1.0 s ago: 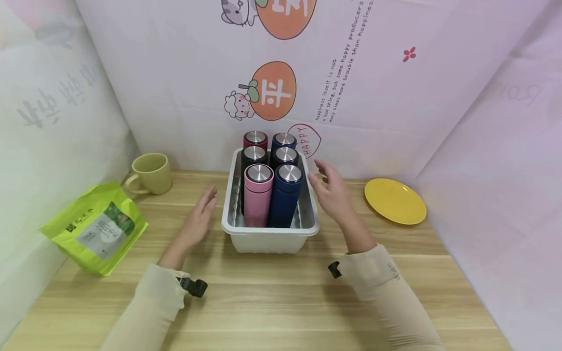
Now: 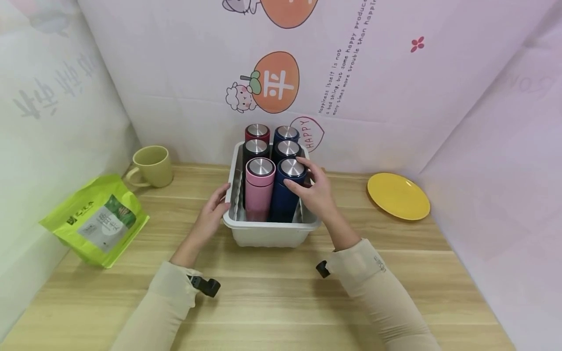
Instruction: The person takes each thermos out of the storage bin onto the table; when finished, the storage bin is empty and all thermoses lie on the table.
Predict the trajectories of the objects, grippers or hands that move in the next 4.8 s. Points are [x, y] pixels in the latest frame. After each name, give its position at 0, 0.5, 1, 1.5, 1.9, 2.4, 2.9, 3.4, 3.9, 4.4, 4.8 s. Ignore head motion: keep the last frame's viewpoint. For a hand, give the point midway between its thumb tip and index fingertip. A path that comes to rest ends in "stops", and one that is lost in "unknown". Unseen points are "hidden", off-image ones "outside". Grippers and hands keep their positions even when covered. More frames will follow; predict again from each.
navy blue thermos: [286, 192] [290, 186] [298, 172] [332, 142] [366, 139] [368, 156] [360, 163] [360, 163] [361, 163] [361, 163] [366, 160]
right hand: [297, 170] [306, 156] [318, 134] [364, 95] [402, 96] [398, 121] [384, 133] [384, 134] unknown

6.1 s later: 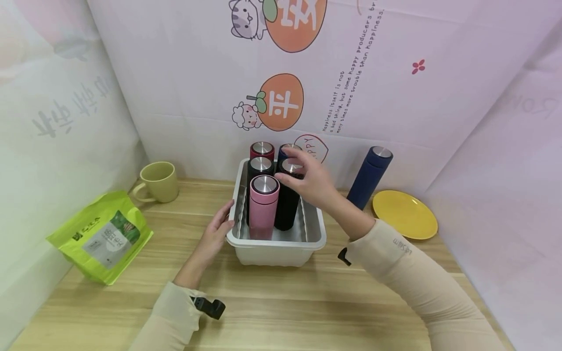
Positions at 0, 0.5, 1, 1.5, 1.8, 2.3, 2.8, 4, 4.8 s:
pink thermos: [263, 207] [263, 207] [263, 207] [263, 207] [264, 204] [274, 194] [298, 173] [354, 164] [345, 177]
right hand: [285, 163] [272, 183] [268, 188] [267, 190] [268, 184] [282, 162] [313, 130] [373, 127] [360, 149]

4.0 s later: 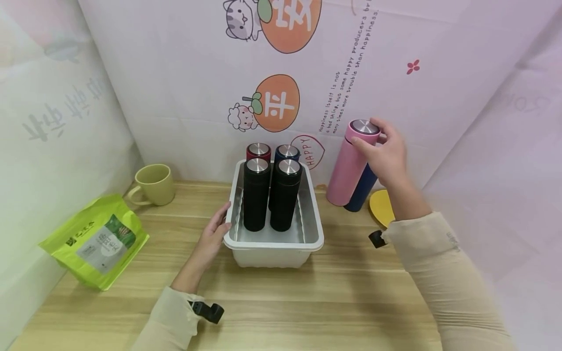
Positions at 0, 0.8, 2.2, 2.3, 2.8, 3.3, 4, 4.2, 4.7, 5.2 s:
pink thermos: [350, 164] [342, 178] stops
right hand: [368, 127] [356, 149] [355, 154] [355, 154] [354, 150] [328, 142] [295, 164] [292, 167] stops

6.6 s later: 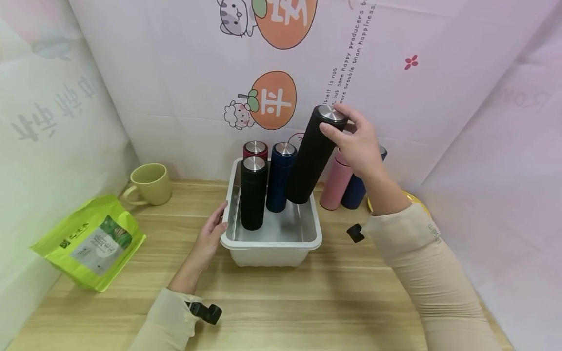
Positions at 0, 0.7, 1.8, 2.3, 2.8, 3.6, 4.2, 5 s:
black thermos: [314, 156] [343, 156] [322, 176] [319, 176] [321, 177] [323, 178] [337, 177] [337, 177]
right hand: [332, 114] [360, 116] [331, 147] [328, 147] [327, 149] [329, 147] [315, 136] [266, 156]

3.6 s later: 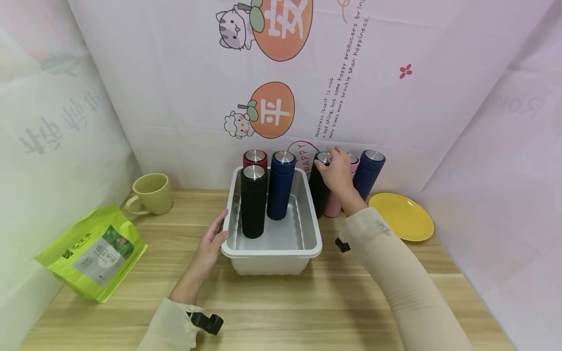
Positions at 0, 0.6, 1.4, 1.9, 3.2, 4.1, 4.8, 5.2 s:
black thermos: [253, 202] [253, 202] [253, 202] [253, 202] [284, 175] [373, 178] [378, 198] [376, 200]
right hand: [327, 154] [313, 144] [265, 163] [257, 173] [299, 133] [394, 136] [398, 167] [393, 171]

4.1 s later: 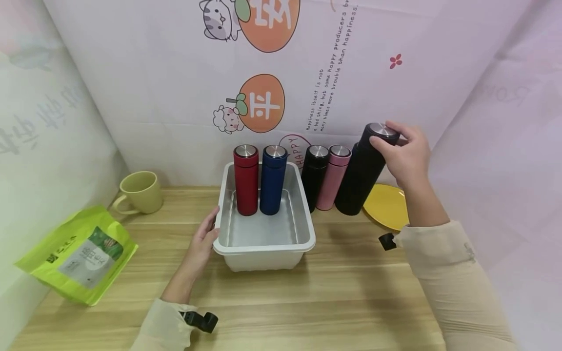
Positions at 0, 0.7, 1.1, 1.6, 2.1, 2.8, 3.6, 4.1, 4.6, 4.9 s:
black thermos: [364, 171] [370, 191] [368, 193] [369, 193] [360, 193] [358, 194] [358, 184] stops
right hand: [385, 128] [390, 159] [385, 164] [386, 164] [386, 163] [385, 164] [350, 133] [305, 133] [283, 146] [280, 151]

